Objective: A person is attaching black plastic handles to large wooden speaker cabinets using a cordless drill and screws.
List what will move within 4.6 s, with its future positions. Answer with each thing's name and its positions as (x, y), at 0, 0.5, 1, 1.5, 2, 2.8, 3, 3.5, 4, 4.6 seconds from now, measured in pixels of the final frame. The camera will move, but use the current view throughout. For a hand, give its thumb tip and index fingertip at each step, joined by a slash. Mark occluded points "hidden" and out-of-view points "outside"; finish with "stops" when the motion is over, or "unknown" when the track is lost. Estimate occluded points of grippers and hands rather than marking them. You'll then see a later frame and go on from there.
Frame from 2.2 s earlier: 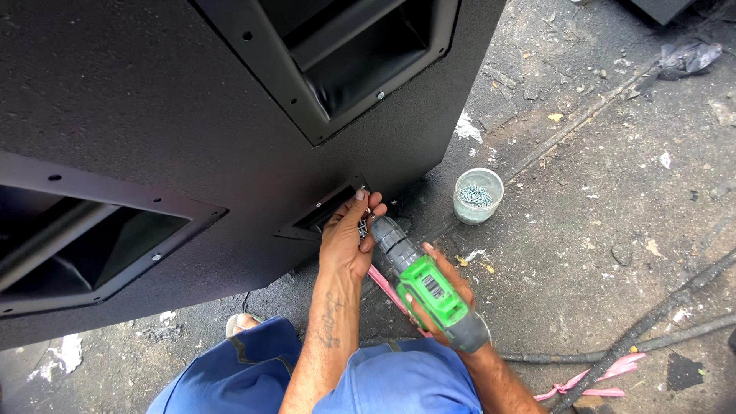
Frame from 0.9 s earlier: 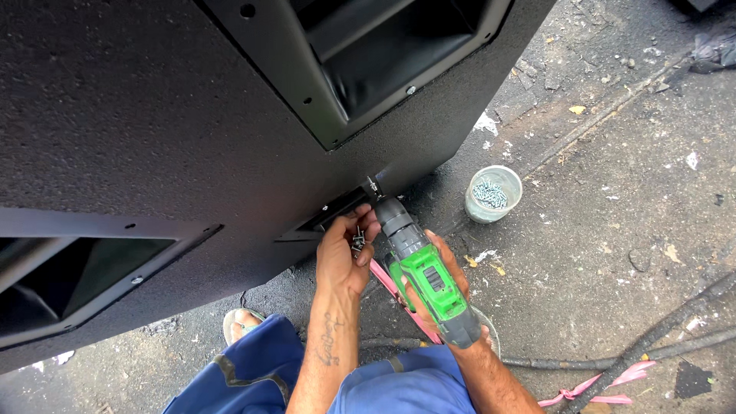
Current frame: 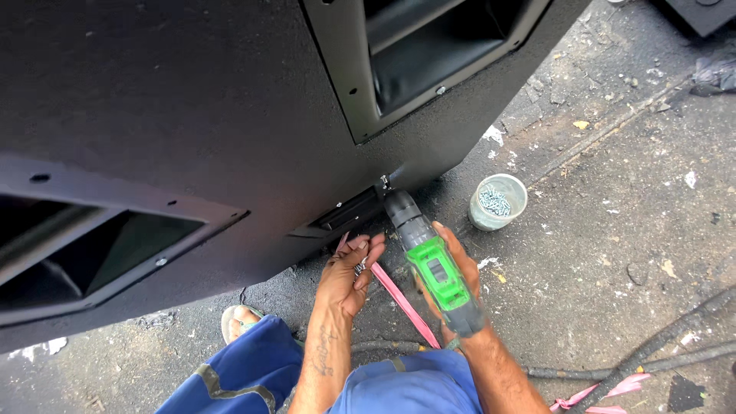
green cordless drill: (436, 271) (513, 311) (444, 364) (412, 370) (393, 363) (382, 333) (377, 321) (374, 307) stops
handful of silver screws: (361, 267) (349, 271) (357, 251) (352, 279) (346, 276) hidden hidden hidden hidden hidden
silver screw: hidden hidden hidden (352, 255) (347, 258) (340, 246) (342, 242) (339, 236) stops
left hand: (366, 246)/(368, 239) (349, 257)/(349, 241) (348, 224)/(356, 225) (344, 246)/(348, 248) (338, 247)/(343, 253) (341, 249)/(346, 252) (341, 245)/(347, 245) (340, 237)/(345, 234) (337, 260)/(349, 274) (344, 266)/(368, 279)
right hand: (415, 268)/(437, 227) (489, 337)/(496, 267) (461, 402)/(427, 323) (413, 368)/(388, 319) (388, 358)/(366, 314) (402, 313)/(365, 292) (395, 302)/(362, 286) (389, 291)/(359, 275) stops

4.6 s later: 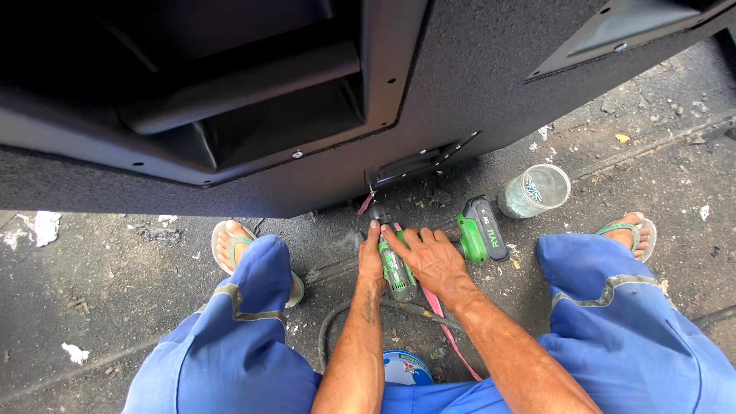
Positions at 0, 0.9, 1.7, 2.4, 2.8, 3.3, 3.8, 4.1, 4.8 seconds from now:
green cordless drill: (396, 266) (395, 263) (392, 265) (430, 283) (437, 284) (440, 280) (408, 285) (399, 278) (400, 275)
silver screw: hidden hidden hidden (378, 206) (377, 204) (374, 209) (376, 197) (374, 192) (373, 189)
left hand: (378, 220)/(396, 239) (376, 217)/(390, 238) (376, 215)/(390, 232) (372, 208)/(372, 211) (375, 202)/(383, 206) (374, 201)/(378, 210) (379, 196)/(389, 201) (374, 196)/(383, 191) (384, 219)/(389, 237)
right hand: (413, 253)/(387, 230) (410, 248)/(384, 226) (407, 244)/(381, 225) (437, 294)/(427, 245) (435, 299)/(430, 242) (437, 306)/(431, 244) (428, 276)/(404, 246) (424, 264)/(393, 244) (420, 257)/(391, 234)

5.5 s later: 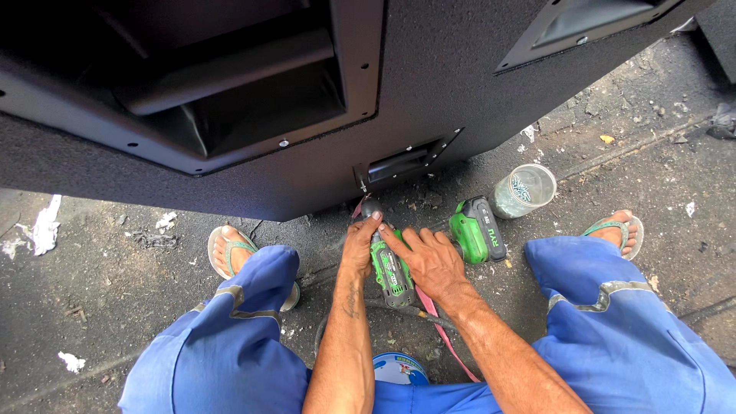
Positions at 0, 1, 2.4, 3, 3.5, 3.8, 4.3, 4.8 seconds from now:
green cordless drill: (391, 269) (391, 266) (456, 260) (445, 257) (444, 250) (448, 253) (398, 278) (394, 269)
silver screw: hidden hidden hidden (374, 203) (366, 203) (367, 207) (365, 187) (363, 183)
left hand: (385, 211)/(386, 231) (384, 207)/(385, 225) (371, 206)/(375, 205) (371, 202)/(371, 199) (363, 198)/(361, 202) (367, 198)/(363, 204) (364, 190)/(373, 188) (363, 184)/(378, 185)
right hand: (410, 251)/(380, 229) (409, 246)/(380, 224) (447, 293)/(457, 223) (430, 285)/(433, 232) (424, 281)/(423, 236) (427, 286)/(422, 245) (414, 268)/(397, 236) (407, 257)/(392, 227)

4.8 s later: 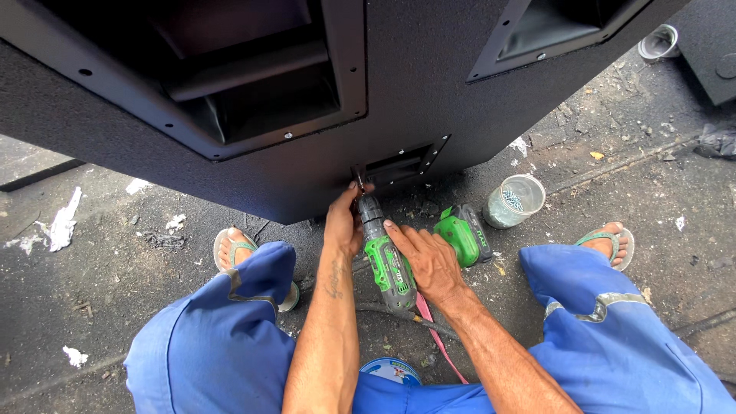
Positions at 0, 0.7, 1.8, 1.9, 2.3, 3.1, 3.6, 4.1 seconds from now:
green cordless drill: (389, 265) (389, 265) (386, 261) (385, 261) (398, 268) (450, 248) (453, 244) (397, 270)
silver screw: hidden hidden hidden hidden hidden (368, 193) (365, 199) (363, 176)
left hand: (361, 184)/(376, 186) (387, 213)/(387, 225) (383, 206)/(383, 218) (377, 203)/(382, 217) (365, 212)/(368, 203) (365, 195)/(364, 189) (366, 195)/(365, 195) (361, 177)/(376, 174)
right hand: (401, 254)/(387, 225) (395, 255)/(385, 225) (394, 247)/(380, 219) (395, 247)/(380, 217) (412, 266)/(399, 225) (428, 280)/(430, 242) (425, 282)/(420, 261) (399, 272)/(404, 222)

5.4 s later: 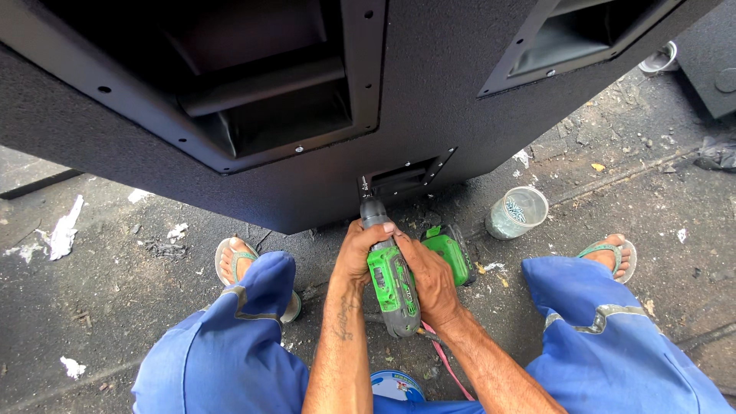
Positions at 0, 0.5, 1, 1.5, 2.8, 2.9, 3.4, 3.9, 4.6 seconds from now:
green cordless drill: (392, 282) (393, 280) (392, 278) (392, 277) (460, 288) (511, 317) (511, 366) (475, 313) (465, 306)
left hand: (397, 226)/(400, 232) (397, 225)/(397, 229) (396, 223)/(397, 227) (395, 222)/(396, 225) (361, 218)/(369, 204) (374, 213)/(375, 204) (357, 186)/(362, 206) (344, 181)/(355, 185) (372, 164)/(374, 181)
right hand: (394, 272)/(396, 233) (397, 269)/(397, 234) (397, 264)/(395, 232) (398, 261)/(395, 229) (446, 310)/(473, 243) (476, 335)/(528, 259) (461, 383)/(502, 291) (444, 338)/(473, 256) (431, 324)/(468, 252)

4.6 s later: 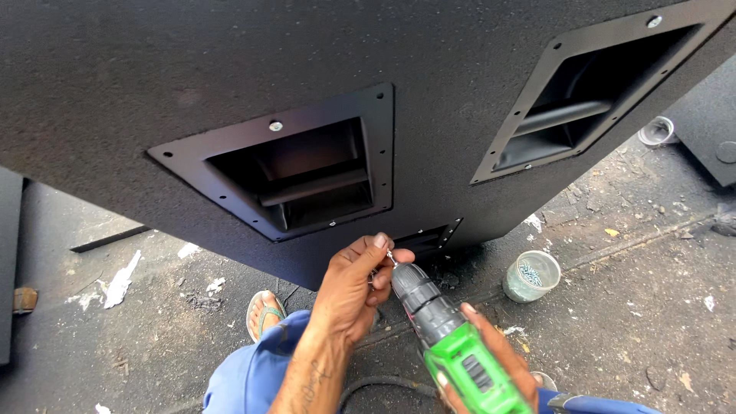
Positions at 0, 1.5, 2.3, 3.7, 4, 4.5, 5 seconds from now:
green cordless drill: (466, 361) (416, 321) (414, 325) (472, 355) (470, 347) (483, 344) (440, 337)
handful of silver screws: (373, 277) hidden hidden (353, 268) hidden hidden hidden
silver screw: (391, 256) (385, 216) (387, 221) (387, 210) (387, 210) (387, 210) hidden
silver screw: hidden hidden hidden (381, 254) (377, 260) (372, 270) (394, 213)
left hand: (385, 236)/(387, 249) (414, 274)/(405, 297) (407, 270)/(403, 291) (353, 256)/(376, 248) (368, 258)/(374, 251) (366, 255)/(366, 268) (387, 207)/(410, 217)
right hand: (436, 377)/(467, 311) (429, 329)/(434, 293) (429, 332)/(434, 290) (444, 379)/(465, 306) (442, 373)/(463, 303) (462, 297)/(435, 344) (442, 356)/(462, 297)

